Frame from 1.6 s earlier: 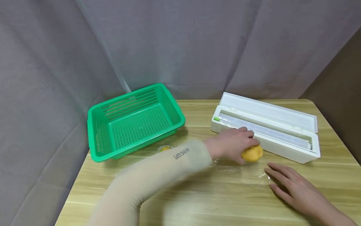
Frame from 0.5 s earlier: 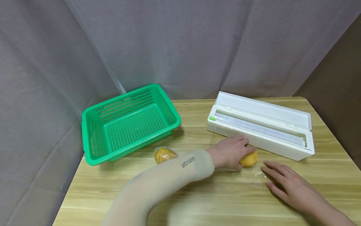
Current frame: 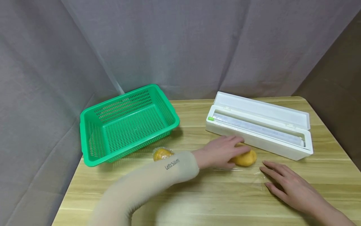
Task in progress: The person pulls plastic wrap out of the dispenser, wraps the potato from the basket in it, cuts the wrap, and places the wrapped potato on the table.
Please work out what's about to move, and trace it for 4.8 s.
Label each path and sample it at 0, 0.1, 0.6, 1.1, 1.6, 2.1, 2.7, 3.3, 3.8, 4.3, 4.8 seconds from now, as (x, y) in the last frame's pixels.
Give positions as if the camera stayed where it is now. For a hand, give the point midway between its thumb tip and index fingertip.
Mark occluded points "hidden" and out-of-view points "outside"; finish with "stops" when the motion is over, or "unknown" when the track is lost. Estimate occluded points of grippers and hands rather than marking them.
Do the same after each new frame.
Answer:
clear plastic wrap sheet: (244, 169) (244, 169) (243, 166) (245, 166) (246, 166) (247, 165) (245, 159) (246, 155) stops
left hand: (247, 157) (240, 158) (215, 167) (214, 166) (215, 164) (215, 162) (217, 151) (221, 143) (228, 139) (246, 148) (248, 148)
right hand: (266, 176) (266, 176) (267, 176) (272, 175) (262, 190) (266, 192) (276, 175) (276, 163) (277, 163) stops

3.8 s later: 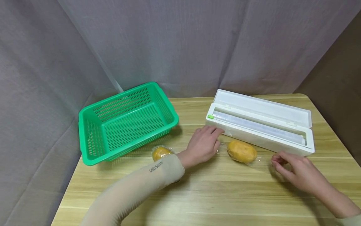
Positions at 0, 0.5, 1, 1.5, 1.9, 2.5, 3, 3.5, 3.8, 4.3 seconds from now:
left hand: (228, 137) (246, 147) (248, 147) (248, 146) (248, 144) (248, 144) (246, 140) (241, 148) (243, 149) (247, 147)
right hand: (278, 162) (278, 161) (279, 161) (259, 162) (254, 159) (254, 155) (252, 155) (253, 153) (256, 152) (258, 151)

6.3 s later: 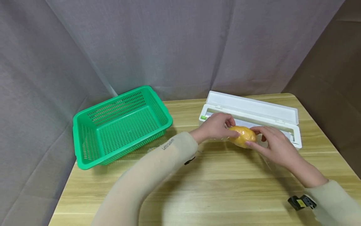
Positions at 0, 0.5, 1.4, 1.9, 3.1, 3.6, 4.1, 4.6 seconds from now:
yellow potato: (242, 136) (243, 135) (245, 133) (245, 133) (244, 129) (245, 128) (244, 125) (245, 124)
clear plastic wrap sheet: (244, 138) (247, 138) (249, 136) (250, 136) (250, 132) (250, 131) (246, 127) (246, 126)
left hand: (242, 130) (244, 127) (246, 128) (245, 130) (247, 128) (247, 127) (246, 124) (247, 123)
right hand: (253, 137) (253, 135) (255, 133) (262, 130) (271, 135) (268, 129) (254, 127) (254, 124)

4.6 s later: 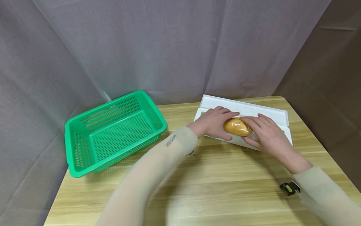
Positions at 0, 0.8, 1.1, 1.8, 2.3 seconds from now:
yellow potato: (238, 127) (242, 122) (242, 121) (245, 111) (249, 103)
clear plastic wrap sheet: (240, 129) (243, 125) (244, 123) (245, 116) (250, 108)
left hand: (240, 126) (241, 121) (240, 120) (242, 111) (246, 103)
right hand: (247, 127) (250, 124) (251, 122) (253, 114) (258, 106)

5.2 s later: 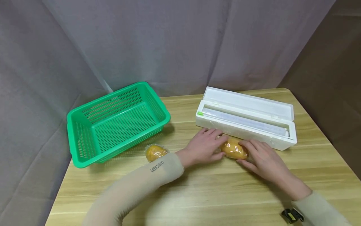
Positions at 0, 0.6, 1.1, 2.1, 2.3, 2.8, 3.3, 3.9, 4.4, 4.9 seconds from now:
left hand: (231, 146) (218, 138) (218, 135) (208, 123) (207, 120) (207, 113) stops
right hand: (242, 150) (243, 151) (243, 151) (246, 151) (246, 150) (237, 133) (216, 117) (207, 114) (208, 113) (211, 114)

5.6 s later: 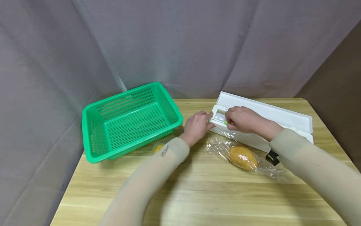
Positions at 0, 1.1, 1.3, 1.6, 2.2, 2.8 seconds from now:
green slide cutter: (226, 122) (286, 144) (293, 147) (301, 149) (305, 151) (306, 152)
right hand: (236, 123) (297, 146) (303, 149) (312, 153) (314, 155) (314, 155)

